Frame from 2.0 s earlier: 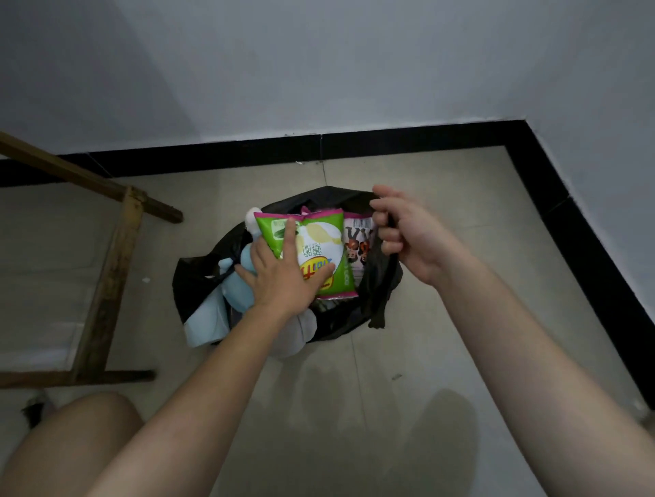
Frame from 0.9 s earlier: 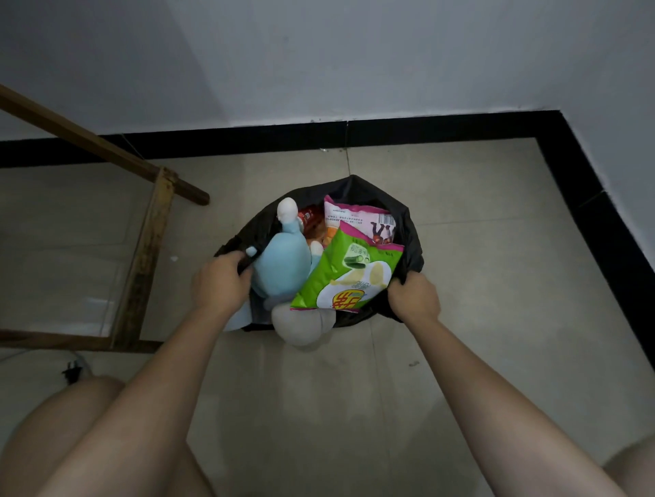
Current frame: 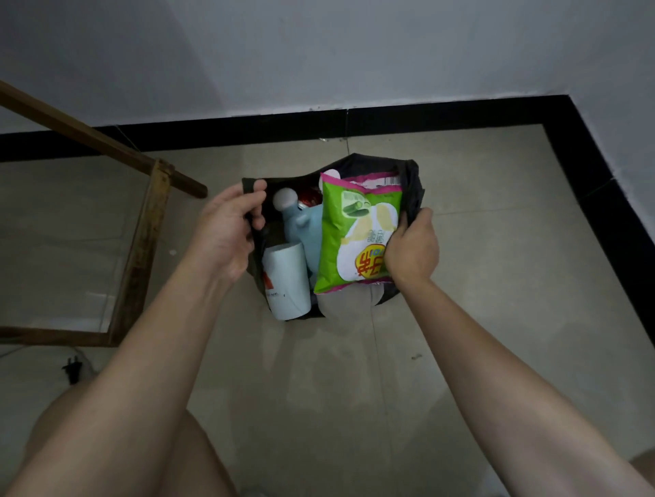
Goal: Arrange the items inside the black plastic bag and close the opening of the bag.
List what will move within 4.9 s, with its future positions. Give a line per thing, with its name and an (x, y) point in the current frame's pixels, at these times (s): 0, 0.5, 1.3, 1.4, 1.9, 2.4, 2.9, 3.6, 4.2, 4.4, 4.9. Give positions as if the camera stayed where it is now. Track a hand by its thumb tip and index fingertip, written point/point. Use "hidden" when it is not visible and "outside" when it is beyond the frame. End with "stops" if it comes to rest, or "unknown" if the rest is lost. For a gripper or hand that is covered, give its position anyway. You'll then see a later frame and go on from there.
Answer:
black plastic bag: (333, 236) (337, 232) (348, 261) (343, 256) (341, 250) (332, 250) (358, 255) (383, 265) (372, 267) (369, 265) (376, 266)
green chip bag: (358, 234) (372, 206) (388, 240) (371, 237) (366, 217) (367, 230) (399, 214) (442, 223) (401, 145) stops
pale blue mug: (287, 281) (310, 266) (311, 307) (302, 316) (488, 373) stops
blue and gray plush toy: (312, 251) (345, 257) (350, 280) (342, 283) (343, 276) (329, 278) (372, 278) (379, 280) (350, 267) (360, 268) (360, 268)
pink snack bag: (374, 182) (389, 160) (398, 195) (384, 190) (366, 172) (372, 183) (396, 170) (401, 206) (401, 206) (392, 215) (376, 232)
left hand: (264, 194)/(269, 184) (239, 180)/(249, 176) (294, 244)/(302, 232) (298, 291)/(280, 269) (266, 285)/(258, 287) (246, 189)/(256, 180) (252, 170)/(264, 163) (289, 177)/(301, 165) (296, 188)/(306, 171) (298, 189)/(305, 173) (334, 205)/(327, 190)
right hand: (409, 215)/(412, 224) (439, 194)/(441, 194) (435, 264)/(437, 264) (428, 251)/(432, 250) (422, 216)/(429, 220) (427, 244)/(432, 247) (464, 238)/(467, 246) (389, 316)/(402, 269) (381, 261)/(386, 244) (422, 188)/(440, 180) (387, 234)/(392, 206)

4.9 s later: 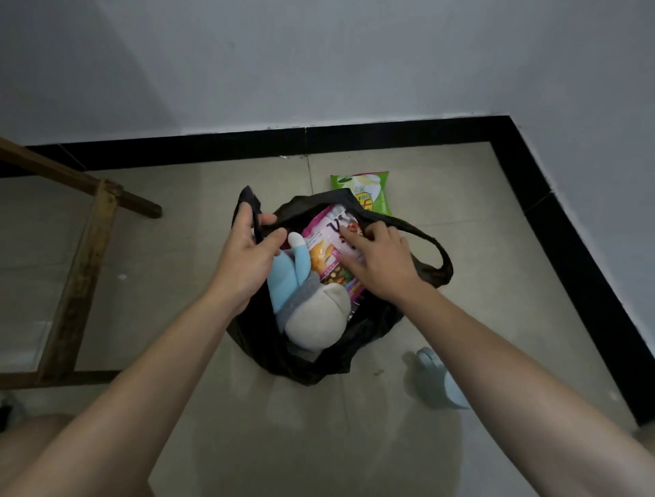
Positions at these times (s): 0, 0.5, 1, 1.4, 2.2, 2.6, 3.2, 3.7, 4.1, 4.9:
black plastic bag: (325, 287) (323, 283) (318, 289) (322, 282) (319, 318) (321, 315) (326, 301) (320, 304) (323, 318) (327, 296)
green chip bag: (363, 192) (363, 192) (367, 193) (418, 138) (318, 249) (327, 253) (350, 252) (338, 256) (338, 256) (357, 266)
pale blue mug: (439, 381) (439, 381) (439, 381) (439, 381) (439, 381) (439, 381) (443, 388) (347, 277) (268, 296) (321, 280)
blue and gray plush toy: (302, 297) (312, 304) (308, 300) (307, 296) (304, 323) stops
pink snack bag: (334, 249) (385, 249) stops
left hand: (281, 226)/(274, 212) (322, 265)/(300, 253) (318, 263)/(298, 259) (318, 253)/(294, 244) (225, 233)/(221, 259) (238, 240)/(213, 234) (354, 294)/(353, 246) (217, 252)/(219, 267) (231, 243)/(238, 261) (347, 248)/(289, 222)
right hand: (341, 253)/(346, 224) (395, 192)/(398, 187) (367, 213)/(381, 219) (423, 152)/(422, 168) (358, 255)/(363, 258) (359, 268)/(363, 241) (439, 393)/(432, 342) (354, 268)/(362, 238) (280, 314)/(275, 265) (429, 252)/(461, 231)

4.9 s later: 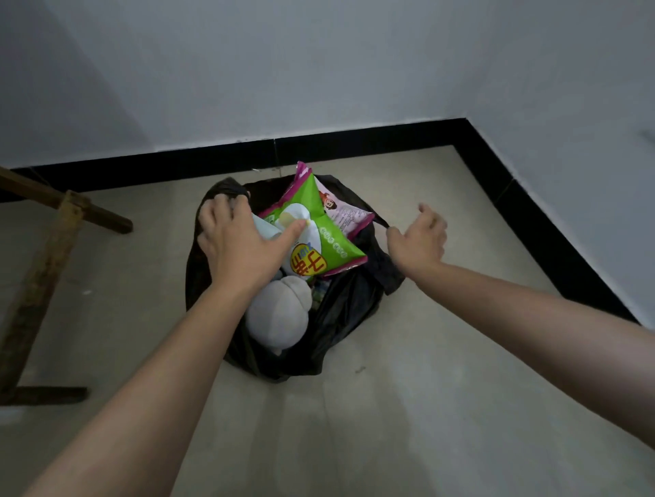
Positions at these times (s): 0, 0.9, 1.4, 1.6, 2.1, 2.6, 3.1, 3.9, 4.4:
green chip bag: (310, 231) (310, 232) (311, 237) (311, 237) (311, 237) (311, 237) (318, 233) (296, 238) (298, 237)
pale blue mug: (264, 232) (272, 233) (266, 245) (237, 254) (237, 254) (237, 254) (228, 225) (248, 225) (258, 226)
left hand: (301, 217)/(246, 202) (309, 238)/(244, 203) (266, 219)/(242, 208) (235, 204)/(230, 212) (178, 202)/(188, 221) (202, 204)/(198, 224) (341, 228)/(242, 196) (308, 239)/(227, 200) (298, 237)/(230, 209)
right hand: (393, 229)/(423, 207) (422, 166)/(399, 168) (385, 304)/(406, 293) (343, 310)/(370, 317) (357, 295)/(361, 296) (373, 298)/(367, 307) (345, 281)/(355, 298) (342, 287)/(357, 298) (367, 217)/(386, 236)

